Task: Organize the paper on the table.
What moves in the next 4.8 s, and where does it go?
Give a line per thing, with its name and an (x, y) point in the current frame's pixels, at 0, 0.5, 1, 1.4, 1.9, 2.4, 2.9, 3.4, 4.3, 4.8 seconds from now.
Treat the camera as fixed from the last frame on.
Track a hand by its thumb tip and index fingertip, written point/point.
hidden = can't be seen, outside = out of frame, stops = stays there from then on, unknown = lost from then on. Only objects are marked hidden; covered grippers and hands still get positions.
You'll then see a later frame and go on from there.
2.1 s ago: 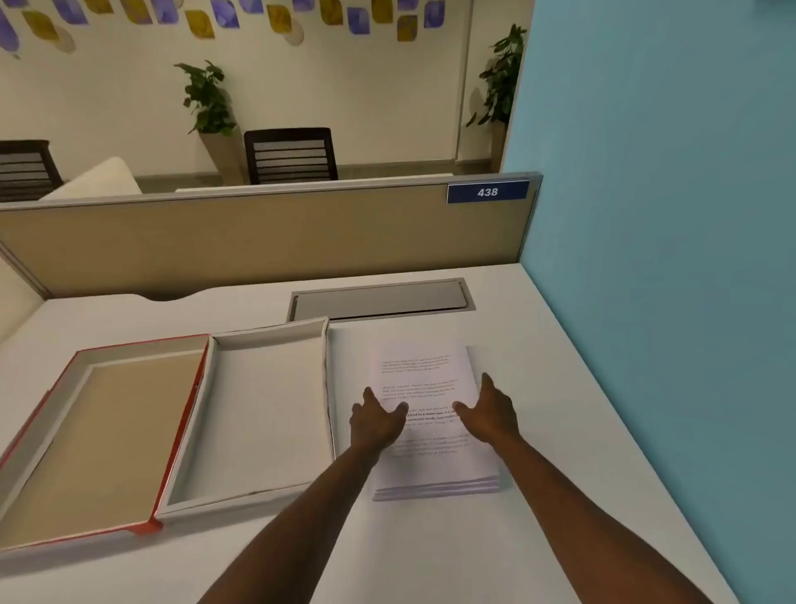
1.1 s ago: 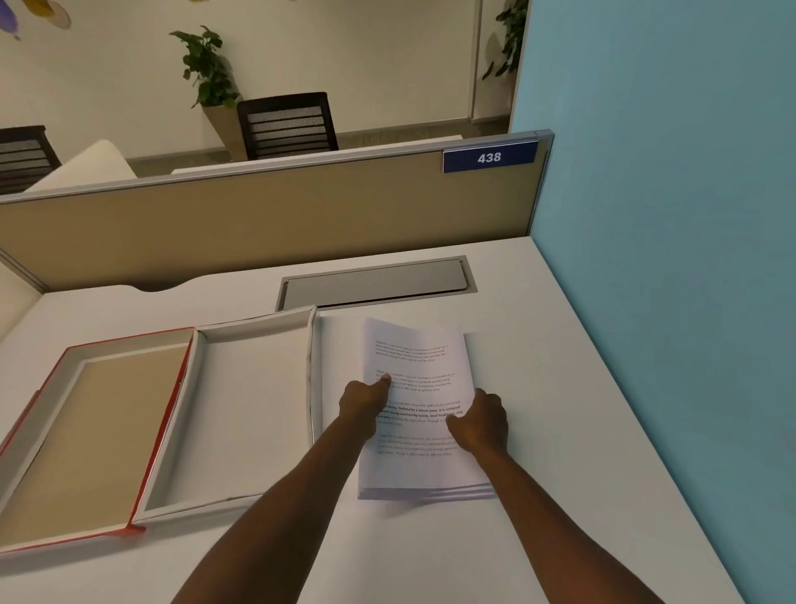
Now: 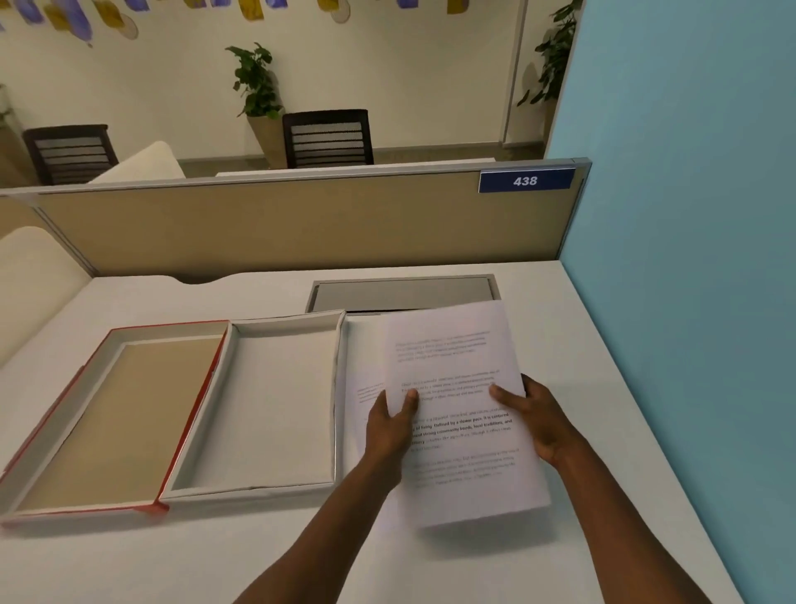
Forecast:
stack of printed paper: (463, 411) (451, 426) (445, 432) (446, 432) (452, 407) (459, 363) (458, 371) stops
left hand: (414, 390)/(406, 390) (409, 404)/(384, 415) (410, 414)/(401, 412) (411, 412)/(404, 409) (414, 388)/(407, 380) (421, 375)/(402, 339) (425, 370)/(400, 334) (424, 365)/(413, 346) (427, 368)/(409, 347) (425, 379)/(410, 354)
right hand: (489, 392)/(487, 380) (475, 405)/(476, 396) (466, 404)/(478, 391) (471, 405)/(478, 394) (483, 391)/(488, 381) (489, 379)/(525, 343) (490, 384)/(502, 359) (483, 376)/(507, 356) (482, 393)/(500, 372) (480, 397)/(504, 375)

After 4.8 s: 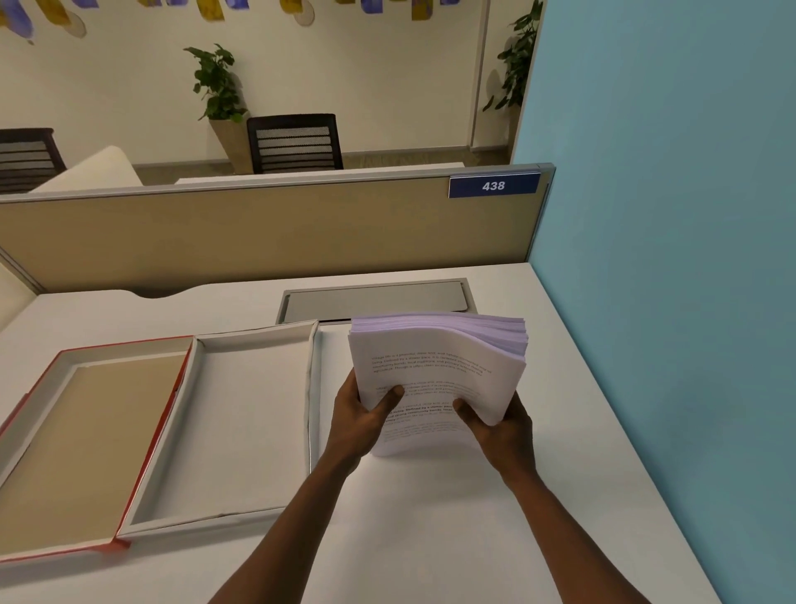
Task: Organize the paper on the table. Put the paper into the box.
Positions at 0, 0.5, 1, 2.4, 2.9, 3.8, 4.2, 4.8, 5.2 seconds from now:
stack of printed paper: (434, 384) (436, 384) (434, 386) (393, 394) (396, 398) (433, 392) (431, 394) (424, 388) (388, 396)
left hand: (401, 389)/(386, 363) (404, 385)/(383, 357) (396, 384)/(385, 363) (354, 398)/(353, 377) (358, 401)/(359, 379) (391, 389)/(376, 352) (396, 390)/(382, 361) (389, 365)/(371, 344) (327, 362)/(329, 355)
right hand: (457, 404)/(479, 380) (466, 395)/(490, 360) (461, 426)/(472, 416) (455, 450)/(465, 432) (449, 445)/(459, 420) (463, 415)/(488, 366) (465, 402)/(482, 381) (456, 370)/(474, 361) (421, 355)/(435, 356)

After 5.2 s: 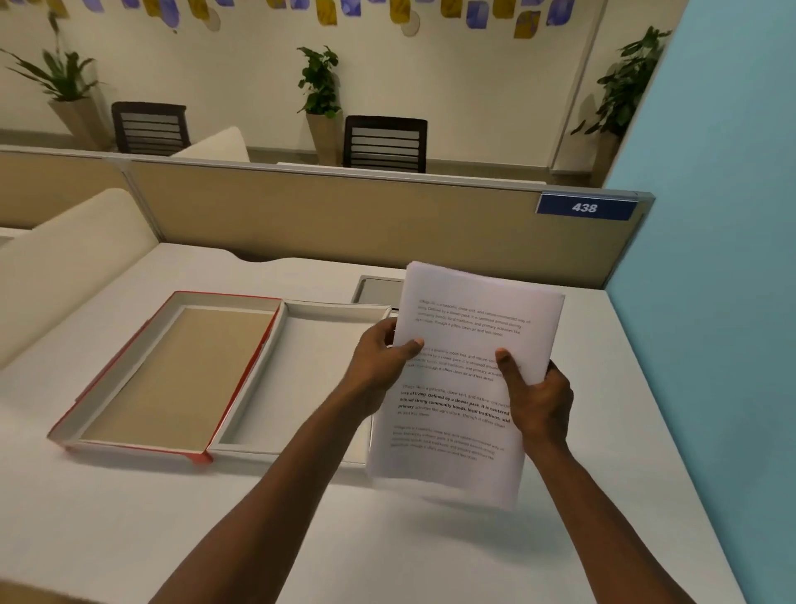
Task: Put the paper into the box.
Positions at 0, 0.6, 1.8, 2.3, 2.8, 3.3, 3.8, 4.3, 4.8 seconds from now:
stack of printed paper: (464, 381) (341, 333) (309, 337) (313, 363) (313, 382) stops
left hand: (416, 338)/(416, 333) (299, 307)/(301, 292) (277, 316)/(275, 304) (283, 336)/(281, 326) (297, 354)/(286, 346) (297, 359)/(282, 336) (310, 357)/(281, 328) (311, 389)/(310, 339) (285, 440)/(314, 388)
right hand: (503, 350)/(512, 355) (376, 289)/(389, 312) (344, 314)/(355, 318) (344, 327)/(365, 333) (341, 357)/(371, 350) (349, 359)/(366, 352) (329, 346)/(364, 321) (301, 337)/(326, 309) (303, 332)/(328, 319)

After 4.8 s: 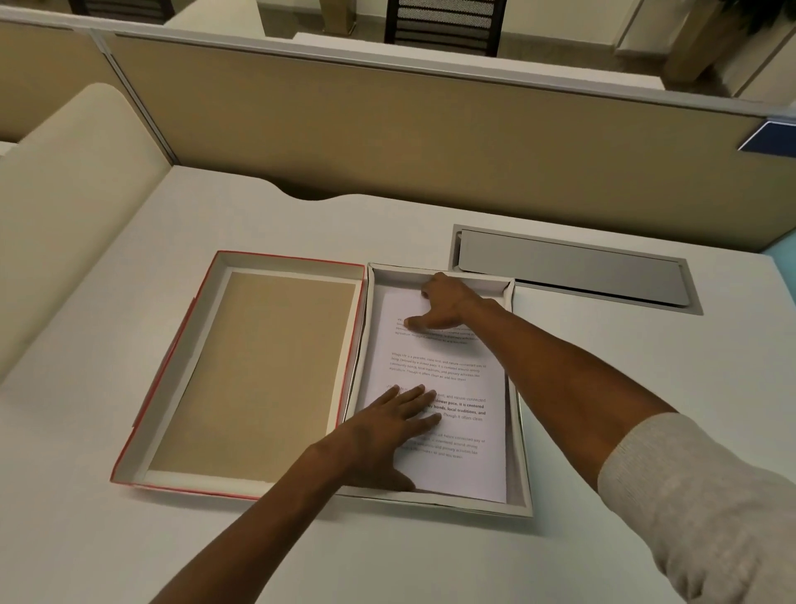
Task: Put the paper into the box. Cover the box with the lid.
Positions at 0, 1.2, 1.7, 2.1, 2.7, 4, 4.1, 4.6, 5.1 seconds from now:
red-edged box lid: (249, 371) (249, 371) (249, 371) (249, 371) (249, 371) (249, 371) (258, 376) (253, 372) (212, 392)
left hand: (419, 480)/(441, 408) (425, 458)/(427, 388) (422, 457)/(425, 391) (426, 459)/(425, 394) (388, 399)/(369, 331) (207, 383)/(169, 352) (208, 383)/(170, 353) (164, 373)/(157, 345) (157, 328)/(160, 298)
right hand: (407, 321)/(429, 297) (428, 303)/(440, 283) (446, 360)/(470, 327) (448, 408)/(471, 370) (447, 384)/(489, 325) (266, 438)/(312, 370) (270, 439)/(315, 373) (269, 434)/(320, 374) (158, 310)/(230, 276)

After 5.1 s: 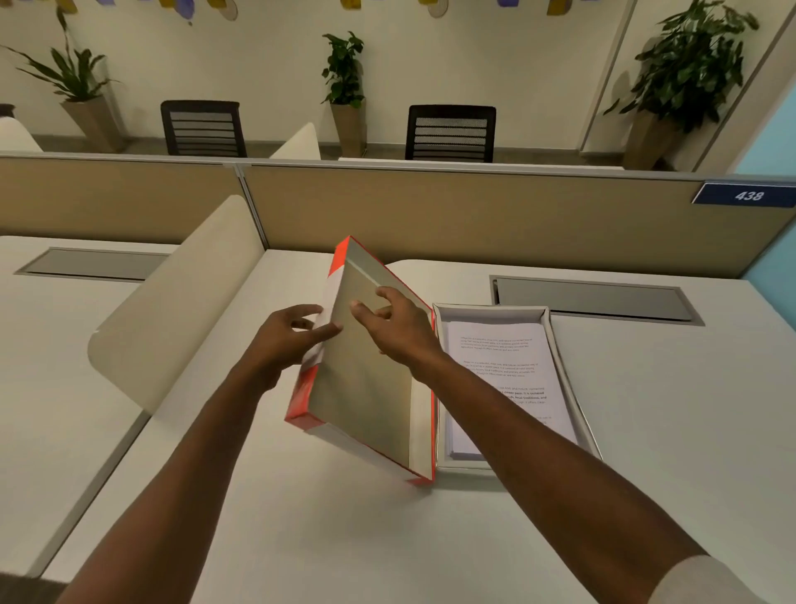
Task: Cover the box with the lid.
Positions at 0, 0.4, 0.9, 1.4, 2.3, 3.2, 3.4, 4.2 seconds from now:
red-edged box lid: (367, 367) (408, 357) (456, 354) (501, 375) (507, 382) (506, 385) (506, 387) (502, 391)
left hand: (337, 321)/(328, 308) (368, 330)/(379, 336) (415, 362)/(424, 388) (429, 379)/(427, 375) (429, 360)/(454, 371) (447, 362)/(443, 362) (454, 363)/(437, 363) (455, 380)/(436, 359)
right hand: (354, 300)/(377, 289) (395, 296)/(415, 278) (492, 304)/(503, 287) (557, 357)/(575, 347) (570, 382)/(572, 377) (567, 390)/(578, 369) (563, 390)/(575, 368) (552, 402)/(577, 381)

